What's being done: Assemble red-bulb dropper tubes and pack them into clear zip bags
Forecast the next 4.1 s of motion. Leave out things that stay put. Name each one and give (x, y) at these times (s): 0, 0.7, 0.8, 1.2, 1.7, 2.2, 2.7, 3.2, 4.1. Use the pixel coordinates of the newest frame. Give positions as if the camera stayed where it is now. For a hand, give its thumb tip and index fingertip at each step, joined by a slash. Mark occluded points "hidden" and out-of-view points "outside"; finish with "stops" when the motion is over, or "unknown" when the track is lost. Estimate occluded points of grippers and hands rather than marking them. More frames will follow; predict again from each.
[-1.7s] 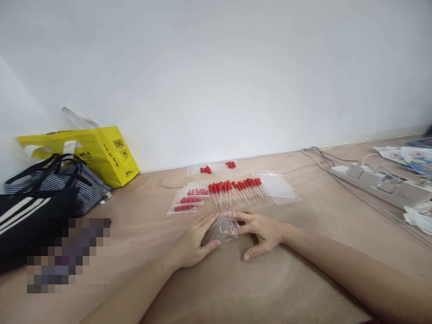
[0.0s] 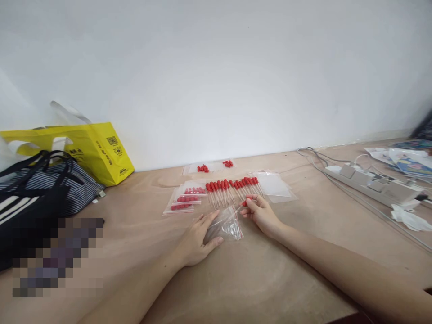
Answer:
red-bulb dropper: (237, 212) (225, 227) (221, 230) stops
red-bulb dropper: hidden hidden hidden hidden (233, 189) (257, 203) (227, 229) (223, 230) (223, 231)
left hand: (220, 238)/(221, 212) (205, 248)/(209, 220) (207, 247)/(211, 220) (207, 248)/(211, 222) (208, 249)/(214, 225) stops
right hand: (245, 198)/(247, 199) (235, 222)/(232, 223) (236, 223)/(233, 226) (233, 185)/(233, 187) (229, 177)/(229, 181) (267, 187)/(266, 189) (239, 220)/(238, 222) (236, 189)/(236, 190) (241, 171)/(237, 172)

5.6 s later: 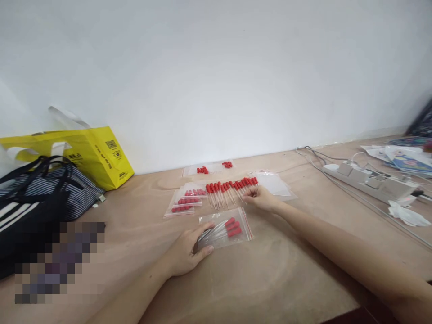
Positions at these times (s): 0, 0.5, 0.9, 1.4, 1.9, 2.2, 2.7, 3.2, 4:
red-bulb dropper: hidden (218, 194) (233, 183) (251, 205) (252, 202) (235, 214) (226, 222) (225, 225) (222, 226)
right hand: (243, 199)/(244, 202) (213, 185)/(215, 186) (239, 168)/(237, 174) (262, 189)/(264, 193) (261, 190)/(264, 194) (243, 203)/(247, 205) (236, 215)/(235, 213) (232, 213)/(235, 216) (215, 183)/(218, 185)

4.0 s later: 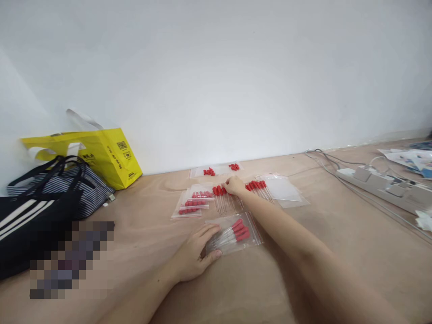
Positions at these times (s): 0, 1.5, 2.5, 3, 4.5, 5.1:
clear zip bag: (234, 234) (231, 231) (231, 231) (229, 228) (227, 220) (228, 217)
red-bulb dropper: (227, 194) (236, 236) (231, 238) (224, 235) hidden hidden
left hand: (220, 252)/(225, 229) (220, 248)/(223, 227) (219, 248)/(223, 226) (208, 235)/(215, 223) (214, 237)/(219, 238) (234, 229)/(234, 230)
right hand: (222, 185)/(225, 187) (256, 234)/(253, 224) (246, 233)/(249, 233) (255, 222)/(245, 213) (248, 227)/(244, 229) (241, 228)/(243, 229)

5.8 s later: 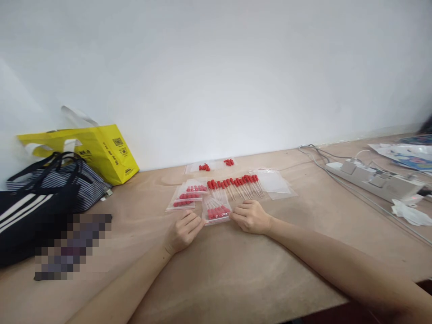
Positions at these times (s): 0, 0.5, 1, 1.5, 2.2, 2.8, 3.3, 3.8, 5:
clear zip bag: (217, 208) (217, 215) (215, 220) (169, 195) stops
clear zip bag: hidden hidden hidden hidden hidden (272, 182) (219, 222) (215, 234) (215, 228)
left hand: (203, 224)/(204, 227) (215, 220)/(203, 207) (213, 219)/(207, 209) (167, 193)/(165, 186) (191, 219)/(194, 217) (207, 231)/(212, 233) (211, 215)/(210, 201) (214, 226)/(215, 207) (212, 243)/(210, 211)
right hand: (234, 216)/(235, 219) (232, 232)/(233, 234) (228, 239)/(228, 241) (231, 234)/(229, 234) (260, 181)/(261, 181) (279, 174)/(280, 175) (227, 209)/(235, 211) (229, 226)/(230, 218) (240, 259)/(221, 241)

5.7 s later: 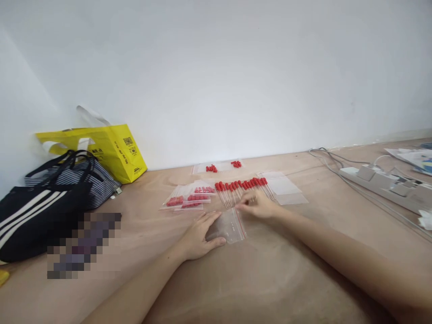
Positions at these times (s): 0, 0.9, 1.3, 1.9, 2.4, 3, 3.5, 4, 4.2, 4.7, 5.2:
red-bulb dropper: hidden (244, 186) (246, 211) (229, 230) stops
red-bulb dropper: hidden hidden hidden hidden (227, 192) (242, 189) (245, 212) (232, 225) (225, 229) stops
left hand: (225, 241)/(221, 213) (225, 240)/(222, 215) (228, 238)/(225, 214) (220, 246)/(220, 220) (222, 249)/(223, 222) (221, 248)/(221, 216) (223, 246)/(222, 215) (223, 248)/(222, 217) stops
right hand: (237, 207)/(238, 211) (247, 168)/(247, 175) (255, 196)/(256, 202) (239, 225)/(236, 228) (226, 183)/(228, 185) (250, 173)/(248, 174) (253, 196)/(256, 200) (243, 217)/(245, 217) (239, 226)/(238, 231) (232, 187)/(232, 189) (217, 182)/(218, 182)

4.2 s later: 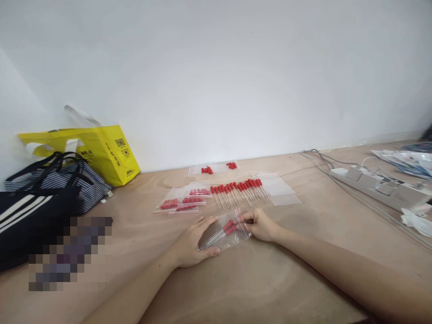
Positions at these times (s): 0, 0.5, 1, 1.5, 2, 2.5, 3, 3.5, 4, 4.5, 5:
red-bulb dropper: hidden hidden (216, 196) (255, 205) (234, 225) (222, 235) hidden hidden hidden hidden hidden
red-bulb dropper: hidden hidden hidden hidden hidden hidden (228, 195) (249, 191) (251, 211) (230, 231) (224, 237)
right hand: (234, 229)/(233, 234) (227, 189)/(228, 191) (212, 184)/(214, 184) (265, 190)/(268, 194) (243, 219)/(246, 218) (239, 221)/(240, 223) (224, 188)/(223, 189) (257, 177)/(257, 181) (260, 196)/(261, 199) (241, 231)/(238, 232) (240, 218)/(240, 223)

